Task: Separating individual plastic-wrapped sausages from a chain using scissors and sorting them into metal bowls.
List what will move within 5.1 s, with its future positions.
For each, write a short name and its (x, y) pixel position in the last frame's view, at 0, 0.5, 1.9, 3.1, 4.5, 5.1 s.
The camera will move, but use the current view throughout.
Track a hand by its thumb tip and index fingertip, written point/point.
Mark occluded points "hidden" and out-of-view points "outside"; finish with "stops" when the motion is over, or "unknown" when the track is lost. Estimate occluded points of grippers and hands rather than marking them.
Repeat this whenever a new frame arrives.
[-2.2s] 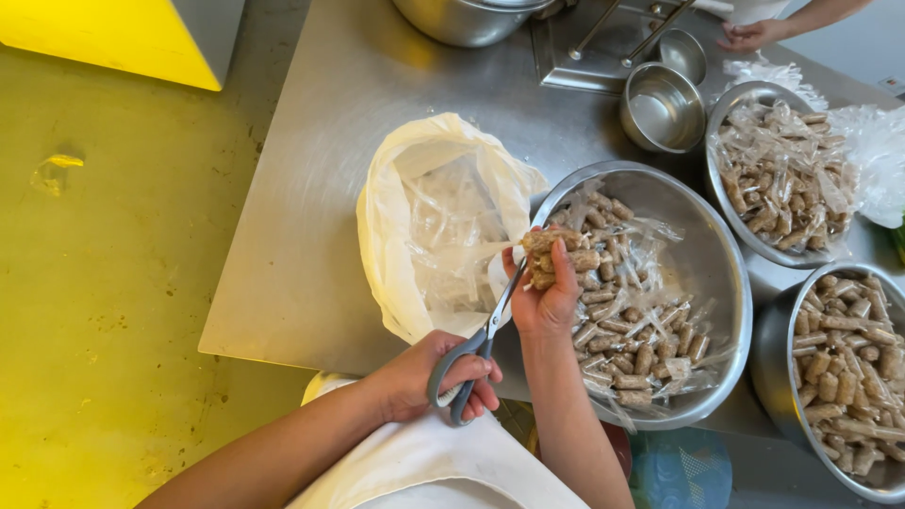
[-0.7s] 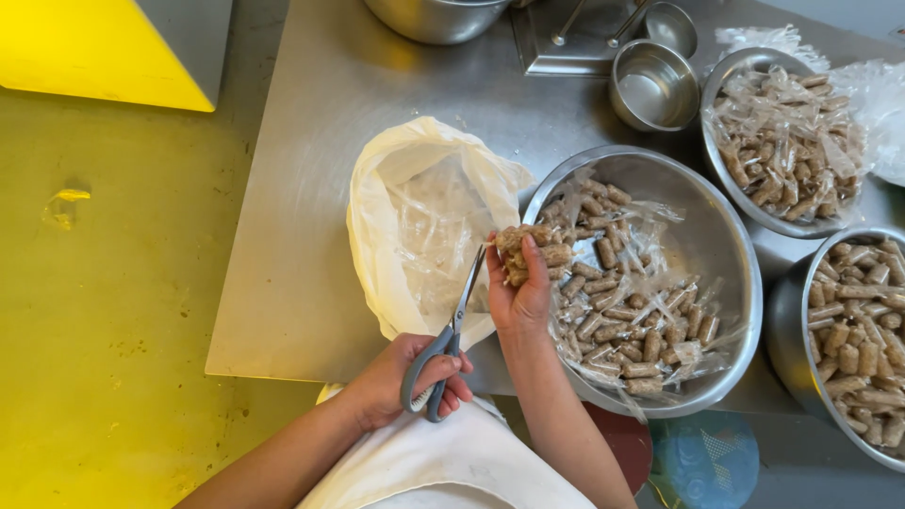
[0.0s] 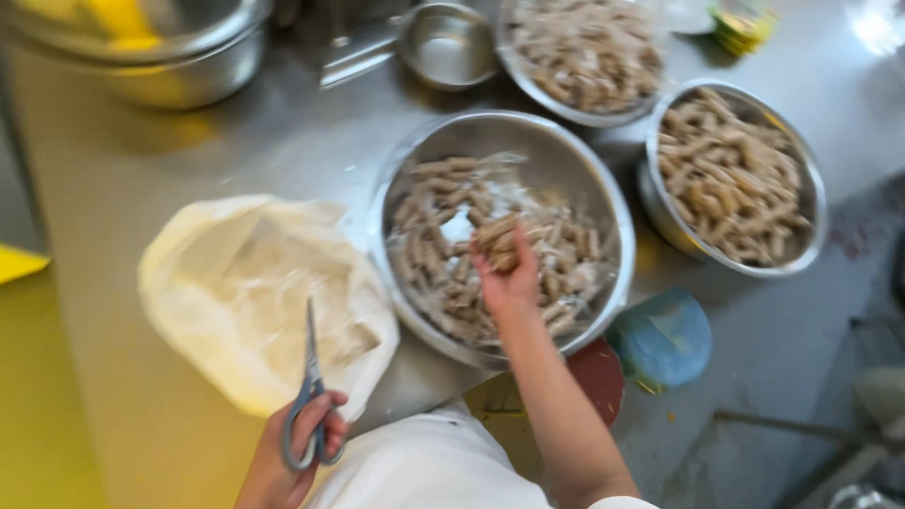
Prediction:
grey-handled scissors: (311, 385) (363, 336) (372, 355) (382, 333) (377, 344) (357, 359)
bunch of wrapped sausages: hidden hidden (476, 248) (526, 196) (487, 198) (464, 226)
left hand: (326, 397)/(344, 401) (379, 347)/(390, 354) (395, 364)/(403, 366) (404, 344)/(410, 347) (399, 357)/(402, 358) (381, 382)/(379, 382)
right hand: (518, 230)/(509, 227) (605, 218)/(603, 211) (488, 262)/(471, 239) (517, 191)/(516, 186) (476, 217)/(484, 194) (453, 243)/(471, 219)

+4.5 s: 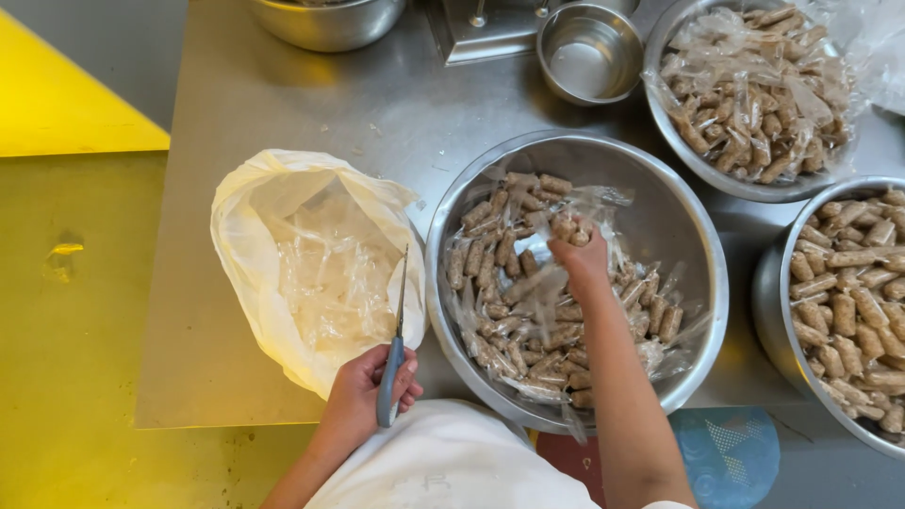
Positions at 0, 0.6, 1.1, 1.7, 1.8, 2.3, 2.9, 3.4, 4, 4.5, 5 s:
grey-handled scissors: (397, 342) (373, 349) (341, 375) (325, 390) (319, 383) (314, 381) (321, 375) (312, 382) (286, 385) (324, 385) (332, 366)
bunch of wrapped sausages: (571, 229) (535, 249) (431, 294) (409, 307) (402, 306) (403, 293) (396, 309) (404, 308) (414, 237) (415, 235) (417, 246)
left hand: (413, 364)/(416, 365) (386, 382)/(385, 380) (336, 420)/(325, 405) (317, 435)/(316, 427) (310, 427)/(313, 425) (308, 423)/(315, 426) (320, 413)/(322, 420) (313, 417)/(314, 425) (285, 427)/(306, 435) (326, 422)/(336, 440) (338, 398)/(348, 411)
right hand: (552, 245)/(570, 224) (517, 262)/(545, 245) (416, 333)/(421, 286) (407, 336)/(402, 294) (409, 329)/(400, 293) (407, 300)/(402, 275) (412, 304)/(394, 289) (418, 302)/(409, 297) (387, 256)/(402, 234) (410, 222)/(419, 210) (408, 230)/(416, 224)

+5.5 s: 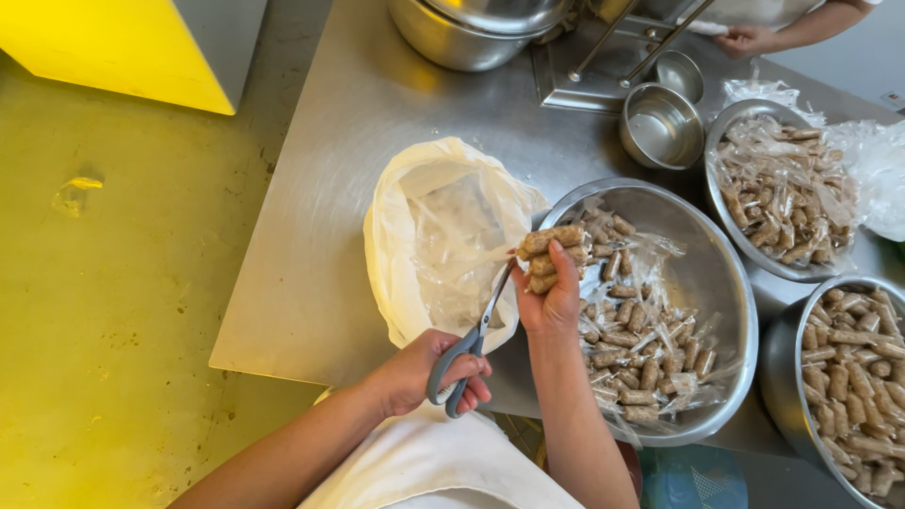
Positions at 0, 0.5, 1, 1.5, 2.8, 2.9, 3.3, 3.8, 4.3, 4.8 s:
grey-handled scissors: (477, 334) (474, 337) (470, 340) (447, 332) (515, 316) (519, 318) (521, 315) (518, 314) (520, 314) (506, 321)
bunch of wrapped sausages: (552, 256) (548, 265) (544, 272) (633, 307) hidden hidden hidden hidden hidden hidden
bunch of wrapped sausages: hidden hidden hidden hidden (611, 287) (607, 287) (605, 281) (597, 261) (593, 267) (674, 294)
left hand: (483, 361)/(483, 377) (480, 364)/(481, 378) (476, 368)/(478, 380) (455, 354)/(458, 366) (530, 333)/(530, 342) (534, 335)/(532, 344) (536, 334)/(535, 342) (534, 332)/(533, 340) (535, 334)/(532, 339) (519, 343)/(518, 343)
right hand: (552, 245)/(554, 240) (549, 253)/(551, 247) (546, 260)/(545, 256) (666, 304)/(650, 296) (623, 294)/(624, 284) (621, 298)/(619, 284) (614, 296)/(610, 280) (594, 263)/(613, 260) (592, 271)/(612, 264) (670, 291)/(660, 272)

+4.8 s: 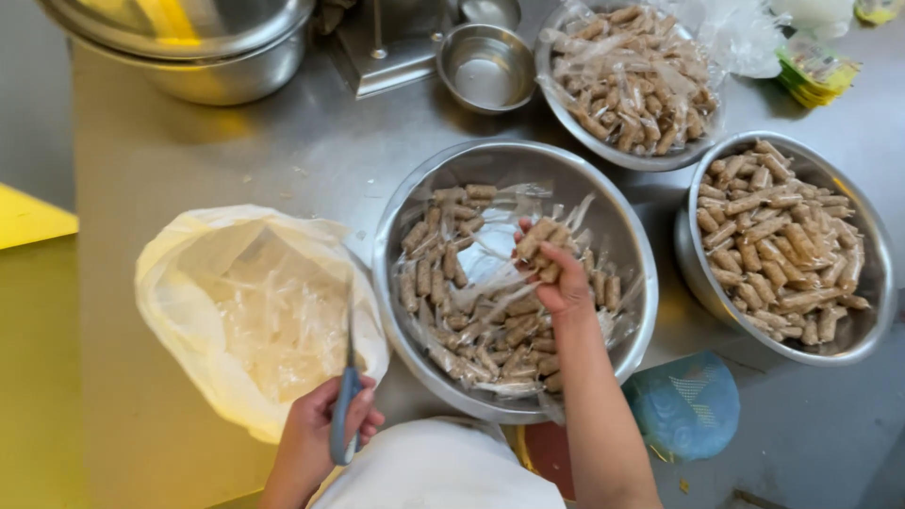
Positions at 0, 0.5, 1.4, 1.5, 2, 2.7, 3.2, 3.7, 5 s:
grey-handled scissors: (349, 373) (314, 431) (279, 447) (274, 447) (279, 445) (284, 446) (254, 434) (298, 453) (310, 428)
bunch of wrapped sausages: (544, 246) (414, 318) (352, 346) (353, 343) (342, 344) (346, 358) (346, 352) (364, 278) (368, 288)
left hand: (369, 392)/(375, 388) (306, 479)/(301, 478) (279, 499)/(279, 491) (273, 500)/(277, 497) (281, 490)/(284, 492) (280, 496)/(284, 490) (262, 468)/(275, 461) (307, 496)/outside (325, 463)/(332, 471)
right hand: (537, 246)/(525, 228) (403, 360)/(399, 311) (355, 380)/(345, 343) (356, 372)/(346, 336) (345, 362)/(340, 339) (357, 369)/(350, 354) (357, 367)/(342, 340) (359, 271)/(357, 257) (358, 283)/(366, 267)

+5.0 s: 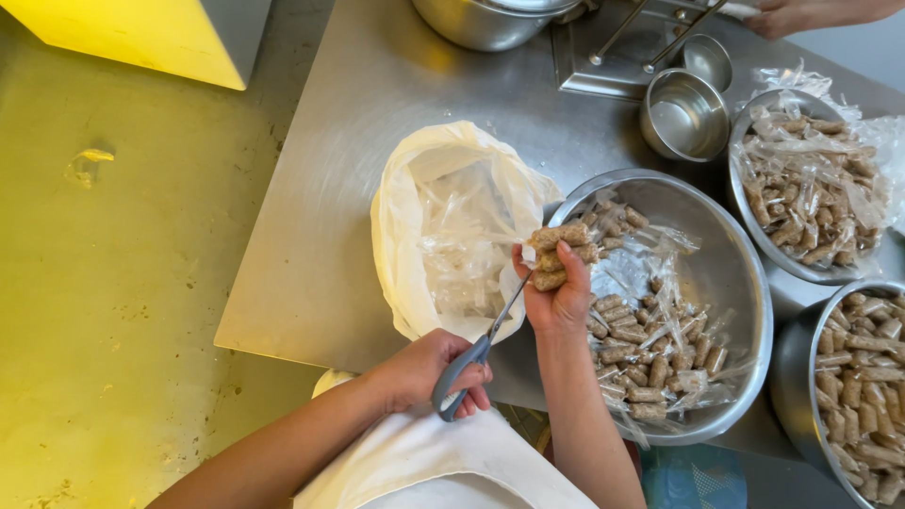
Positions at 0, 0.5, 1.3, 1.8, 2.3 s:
grey-handled scissors: (485, 341) (478, 344) (476, 336) (465, 335) (454, 327)
bunch of wrapped sausages: (560, 253) (551, 262) (542, 268) (542, 271) (552, 278)
left hand: (493, 374)/(488, 384) (485, 377)/(480, 387) (482, 367)/(480, 379) (472, 361)/(471, 373) (465, 348)/(463, 363)
right hand: (558, 245)/(563, 235) (555, 250)/(552, 244) (548, 257)/(546, 254) (546, 258)/(547, 258) (563, 268)/(566, 267)

